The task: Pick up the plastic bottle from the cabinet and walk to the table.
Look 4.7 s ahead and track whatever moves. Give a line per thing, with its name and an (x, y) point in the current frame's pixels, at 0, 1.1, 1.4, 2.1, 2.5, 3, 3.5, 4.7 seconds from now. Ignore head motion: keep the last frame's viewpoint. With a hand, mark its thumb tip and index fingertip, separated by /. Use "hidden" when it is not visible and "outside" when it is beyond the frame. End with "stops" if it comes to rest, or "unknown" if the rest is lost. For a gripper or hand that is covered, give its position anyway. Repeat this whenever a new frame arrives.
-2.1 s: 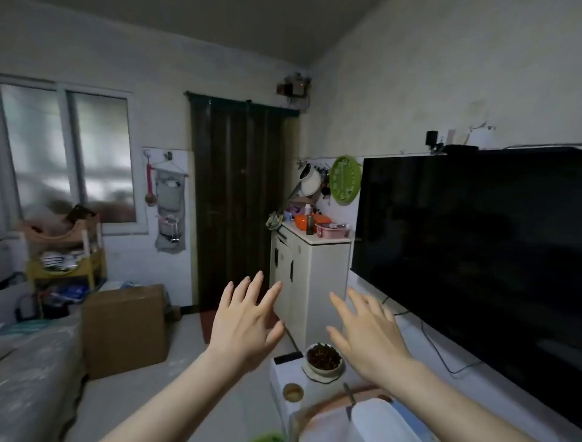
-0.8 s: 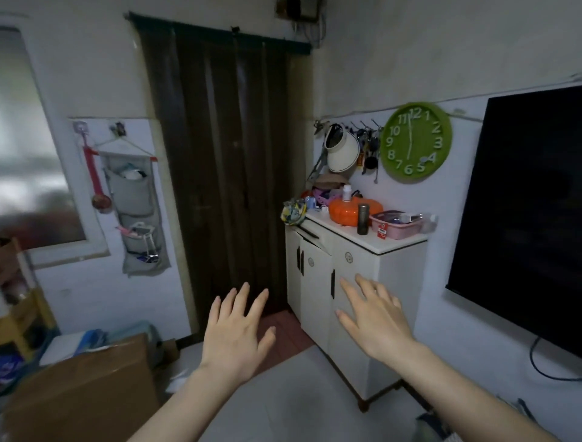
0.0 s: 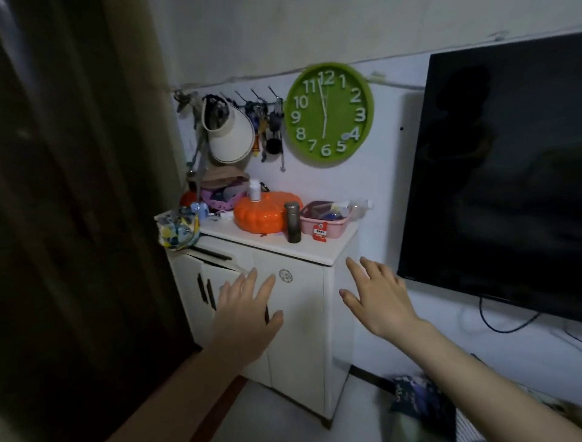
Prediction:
clear plastic bottle with blue label: (331, 216) (331, 216) (331, 216) (333, 209) (378, 242) outside hidden hidden
white bottle cap: hidden (344, 212) (344, 212) (351, 210) (395, 253) outside hidden hidden
left hand: (280, 310)/(272, 271) (332, 211)/(331, 194) (337, 214)/(337, 203) (338, 218)/(342, 201) (372, 257)/(387, 237) outside unknown
right hand: (341, 286)/(350, 254) (344, 215)/(356, 204) (348, 229)/(362, 219) (351, 243)/(367, 236) (383, 291)/(407, 287) outside unknown

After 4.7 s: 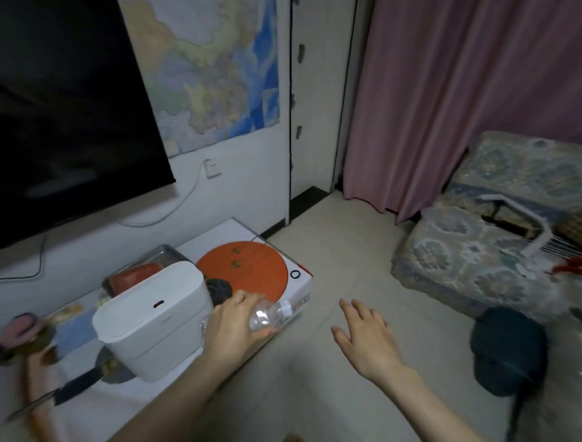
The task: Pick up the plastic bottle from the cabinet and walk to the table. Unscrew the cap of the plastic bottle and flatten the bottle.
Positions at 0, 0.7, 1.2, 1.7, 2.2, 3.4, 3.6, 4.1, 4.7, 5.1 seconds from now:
clear plastic bottle with blue label: (254, 317) (229, 219) (234, 188) (237, 169) (241, 157) (249, 155) (252, 153) (255, 154) (250, 156) (239, 185)
white bottle cap: (286, 309) (246, 211) (244, 177) (245, 157) (248, 145) (259, 138) (259, 140) (264, 139) (263, 137) (257, 162)
left hand: (281, 328)/(268, 295) (248, 221)/(233, 212) (250, 185)/(231, 179) (254, 164)/(231, 160) (258, 156)/(234, 144) (264, 155)/(244, 144) (265, 154)/(251, 140) (267, 156)/(254, 141) (260, 159)/(248, 142) (252, 185)/(235, 175)
right hand: (333, 321)/(342, 295) (284, 212)/(285, 200) (258, 177)/(251, 169) (245, 161)/(235, 154) (245, 149)/(247, 142) (259, 141)/(251, 133) (259, 145)/(256, 138) (265, 144)/(260, 135) (264, 140)/(256, 139) (254, 160)/(249, 159)

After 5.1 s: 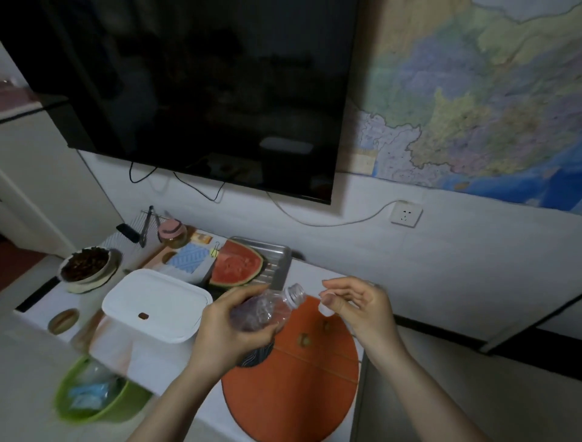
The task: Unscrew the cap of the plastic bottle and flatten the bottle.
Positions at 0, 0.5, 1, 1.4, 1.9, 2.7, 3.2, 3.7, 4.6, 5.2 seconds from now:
clear plastic bottle with blue label: (258, 311) (241, 359) (247, 382) (257, 380) (266, 383) (264, 385) (261, 381) (259, 384) stops
white bottle cap: (326, 307) (307, 359) (312, 379) (316, 375) stops
left hand: (278, 332)/(270, 290) (250, 379)/(252, 346) (253, 400)/(254, 371) (266, 395)/(264, 370) (276, 394)/(272, 371) (259, 369)/(261, 354) (262, 360)/(260, 344) (263, 371)/(260, 347) (262, 384)/(261, 350) (265, 376)/(259, 346)
right hand: (321, 299)/(322, 287) (297, 367)/(303, 356) (311, 378)/(312, 379) (313, 371)/(317, 366) (311, 387)/(316, 370) (275, 378)/(279, 361) (264, 366)/(274, 348) (264, 361)/(271, 351) (264, 365)/(270, 357) (264, 361)/(273, 342)

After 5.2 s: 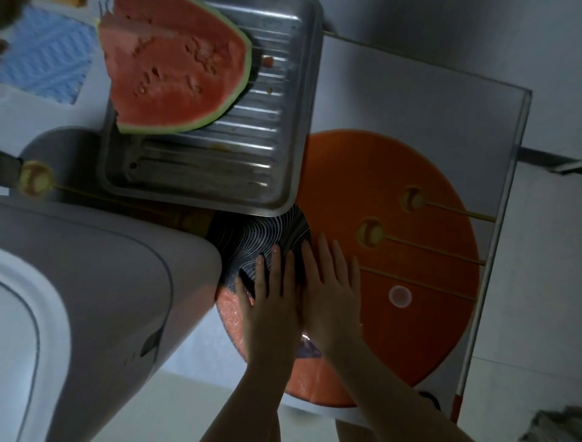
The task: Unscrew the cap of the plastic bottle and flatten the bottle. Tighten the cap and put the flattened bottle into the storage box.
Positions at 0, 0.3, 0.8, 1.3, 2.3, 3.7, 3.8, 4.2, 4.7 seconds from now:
clear plastic bottle with blue label: (303, 335) (303, 337) (303, 334) (295, 332) (289, 334) (305, 338) (305, 339) (312, 358) hidden
white bottle cap: (399, 296) (399, 296) (399, 296) (399, 296) (399, 296) (399, 296) (399, 296) (410, 333) hidden
left hand: (301, 300)/(282, 254) (302, 301)/(280, 253) (302, 304)/(281, 255) (276, 285)/(265, 255) (283, 294)/(273, 257) (307, 376)/(305, 311) (307, 378)/(304, 313) (329, 412)/(314, 325) unknown
right hand: (297, 282)/(309, 244) (297, 277)/(309, 243) (295, 277)/(308, 243) (291, 291)/(308, 244) (283, 292)/(295, 251) (394, 316)/(412, 281) (396, 314)/(410, 287) (407, 346)/(412, 329) unknown

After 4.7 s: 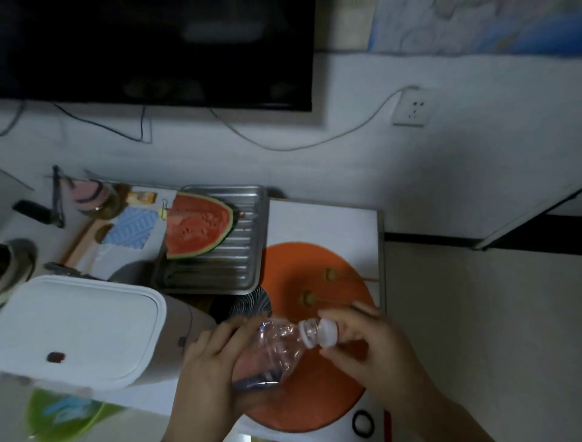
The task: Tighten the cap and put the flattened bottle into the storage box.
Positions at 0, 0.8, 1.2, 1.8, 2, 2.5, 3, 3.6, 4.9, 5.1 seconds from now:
clear plastic bottle with blue label: (260, 354) hidden hidden hidden hidden hidden hidden hidden outside outside
white bottle cap: (327, 333) hidden hidden hidden hidden hidden hidden hidden outside outside
white storage box with hinged lid: (91, 335) (91, 335) (91, 335) (91, 335) (91, 335) (91, 335) (91, 335) (91, 335) (91, 335) (75, 338)
left hand: (283, 399)/(268, 316) outside/(187, 168) unknown

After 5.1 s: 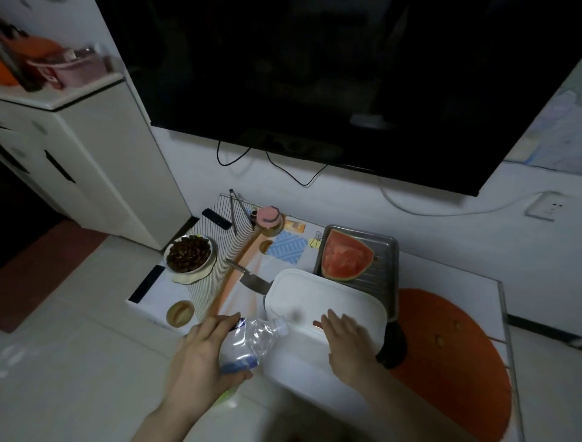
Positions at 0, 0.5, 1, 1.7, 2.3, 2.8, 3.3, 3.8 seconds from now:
clear plastic bottle with blue label: (243, 344) (254, 339) (269, 349) (322, 307) (339, 317) hidden hidden hidden
white bottle cap: (280, 326) (289, 326) (303, 337) hidden hidden hidden hidden hidden
white storage box with hinged lid: (320, 315) (322, 315) (324, 304) (330, 296) (329, 308) (327, 309) stops
left hand: (253, 385)/(242, 324) (264, 380)/(253, 326) (275, 393)/(266, 336) (321, 319)/(321, 288) (297, 291)/(292, 264) (302, 355)/(304, 326) (306, 333)/(302, 329) (307, 330)/(306, 319)
right hand: (330, 349)/(323, 312) (334, 358)/(323, 314) (345, 323)/(343, 285) (368, 303)/(371, 264) (361, 318)/(363, 282) (341, 360)/(328, 318) (322, 358)/(321, 316) (324, 359)/(320, 316)

